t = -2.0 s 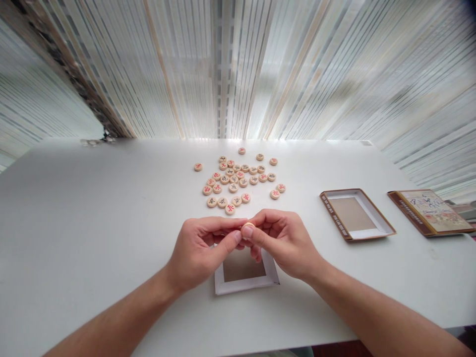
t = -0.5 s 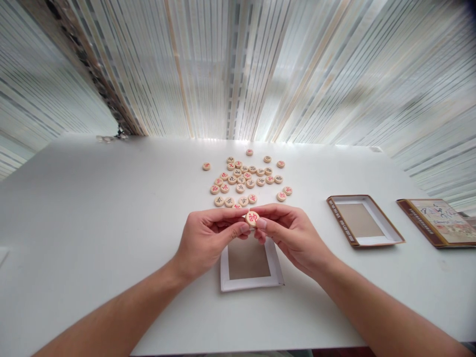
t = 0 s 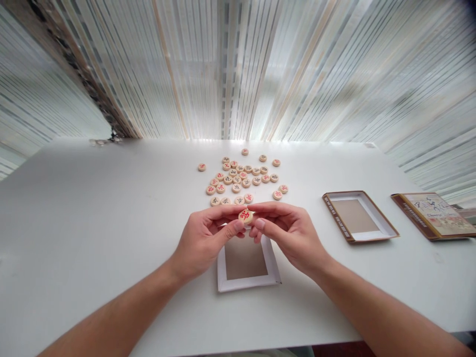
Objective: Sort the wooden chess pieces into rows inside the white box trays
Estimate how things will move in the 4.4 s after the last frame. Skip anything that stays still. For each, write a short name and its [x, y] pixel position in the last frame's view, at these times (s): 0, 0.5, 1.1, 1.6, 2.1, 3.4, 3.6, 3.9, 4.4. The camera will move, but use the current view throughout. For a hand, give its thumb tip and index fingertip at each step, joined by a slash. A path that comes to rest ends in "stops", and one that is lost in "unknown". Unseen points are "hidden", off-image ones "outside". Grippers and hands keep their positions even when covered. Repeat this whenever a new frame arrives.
wooden chess piece with red 帅: [246, 216] [249, 218] [254, 230] [251, 226] [252, 229] [246, 223] [238, 233] [228, 239] [222, 233]
left hand: [249, 223]/[250, 210] [249, 223]/[251, 212] [253, 237]/[262, 224] [251, 235]/[260, 219] [251, 238]/[260, 223] [243, 219]/[245, 221] [222, 203]/[227, 212] [224, 207]/[225, 220] [224, 207]/[225, 223]
right hand: [251, 222]/[247, 210] [250, 220]/[251, 224] [241, 242]/[255, 233] [250, 227]/[255, 233] [246, 244]/[256, 233] [245, 233]/[243, 221] [243, 240]/[237, 234] [233, 242]/[228, 242] [230, 235]/[225, 239]

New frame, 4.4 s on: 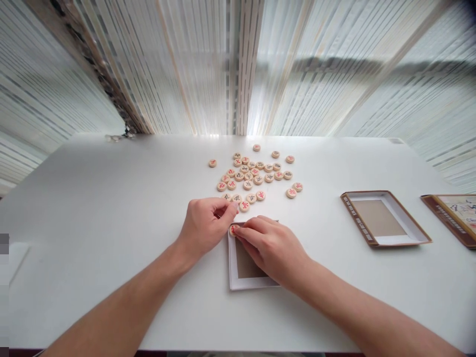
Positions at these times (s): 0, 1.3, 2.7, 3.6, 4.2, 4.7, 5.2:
wooden chess piece with black 将: [260, 166] [260, 166] [260, 166] [261, 165] [257, 214] [260, 219] [261, 221]
left hand: [236, 204]/[236, 220] [231, 199]/[232, 215] [224, 194]/[225, 202] [224, 194]/[226, 202] [249, 209]/[250, 217] [260, 220]/[258, 220] [266, 227]/[265, 224]
right hand: [241, 233]/[236, 236] [253, 230]/[247, 234] [276, 197]/[273, 205] [255, 166]/[257, 159] [257, 221]/[247, 212] [258, 221]/[258, 215] [258, 228]/[263, 223]

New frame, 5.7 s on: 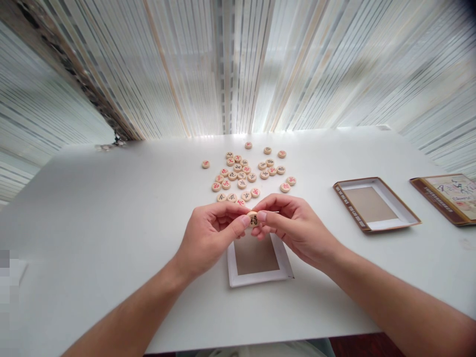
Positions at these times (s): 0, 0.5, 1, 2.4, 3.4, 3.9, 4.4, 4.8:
left hand: [254, 218]/[258, 217] [254, 220]/[256, 207] [260, 231]/[257, 208] [259, 235]/[261, 214] [258, 233]/[260, 212] [253, 223]/[257, 212] [255, 223]/[251, 208] [258, 228]/[254, 207]
right hand: [252, 215]/[254, 216] [254, 210]/[249, 205] [253, 228]/[250, 210] [253, 238]/[257, 227] [255, 231]/[251, 221] [255, 227]/[251, 213] [255, 225]/[251, 203] [255, 227]/[250, 202]

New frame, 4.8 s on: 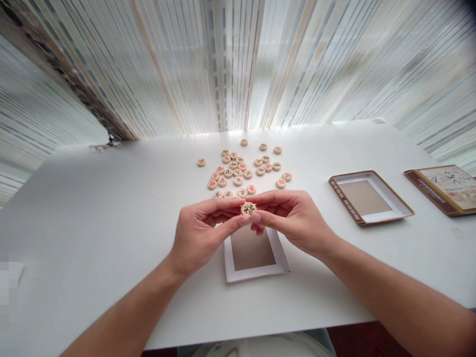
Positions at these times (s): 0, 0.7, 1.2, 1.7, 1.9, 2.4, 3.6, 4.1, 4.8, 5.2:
left hand: [253, 224]/[248, 203] [253, 222]/[251, 202] [250, 218]/[249, 202] [250, 217]/[248, 208] [251, 221]/[250, 201] [253, 225]/[253, 205] [255, 229]/[259, 210] [256, 232]/[258, 208] [250, 223]/[253, 206] [247, 217]/[247, 209]
right hand: [248, 222]/[244, 198] [249, 226]/[244, 199] [248, 229]/[245, 203] [251, 212]/[248, 221] [252, 209]/[250, 224] [245, 228]/[247, 222] [249, 218]/[250, 224] [254, 220]/[245, 215] [249, 220]/[243, 215] [247, 220]/[243, 206]

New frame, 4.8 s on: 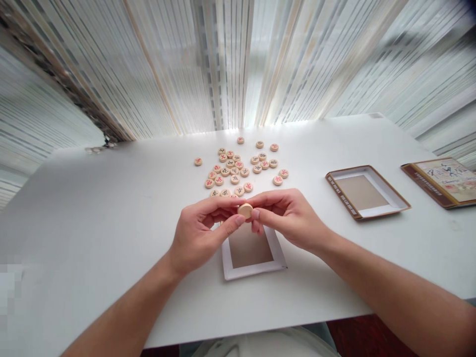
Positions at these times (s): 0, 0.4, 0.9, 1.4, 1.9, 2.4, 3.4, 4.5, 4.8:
wooden chess piece with black 将: [245, 211] [244, 208] [243, 206] [239, 216] [226, 224] stops
left hand: [246, 220]/[248, 204] [243, 214]/[243, 206] [237, 207]/[237, 205] [220, 191]/[225, 197] [221, 191]/[225, 202] [222, 193]/[226, 201] [220, 192]/[225, 201] [209, 189]/[212, 194] [211, 190]/[213, 195]
right hand: [244, 217]/[238, 213] [242, 218]/[238, 204] [241, 221]/[238, 201] [242, 223]/[236, 217] [231, 226]/[226, 225] [229, 226]/[224, 224] [246, 210]/[239, 202] [270, 176]/[266, 179] [267, 179]/[263, 182]

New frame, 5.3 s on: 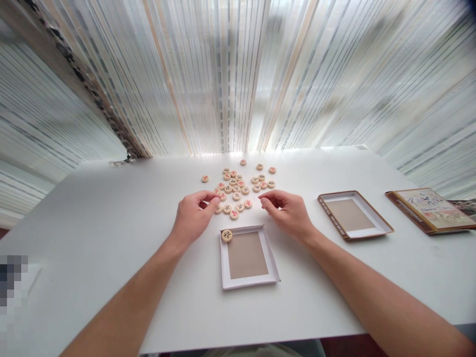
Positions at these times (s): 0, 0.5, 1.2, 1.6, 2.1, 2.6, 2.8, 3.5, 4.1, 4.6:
wooden chess piece with red 士: [226, 177] [225, 177] [230, 188] [241, 211] [238, 214] [238, 215] [238, 216] [238, 216] [238, 216] [243, 222]
left hand: [220, 198]/[222, 201] [226, 178]/[221, 174] [235, 190]/[234, 186] [248, 215]/[250, 208] [243, 212]/[243, 210] [245, 218]/[242, 215] [244, 218]/[242, 215] [242, 218]/[242, 208] [245, 224]/[245, 206] [245, 233]/[250, 216]
right hand: [263, 200]/[260, 203] [261, 192]/[257, 195] [245, 186]/[243, 188] [240, 208]/[242, 217] [237, 216]/[235, 216] [235, 222]/[235, 216] [235, 221]/[235, 217] [238, 214]/[235, 216] [238, 218]/[232, 212] [237, 236]/[242, 227]

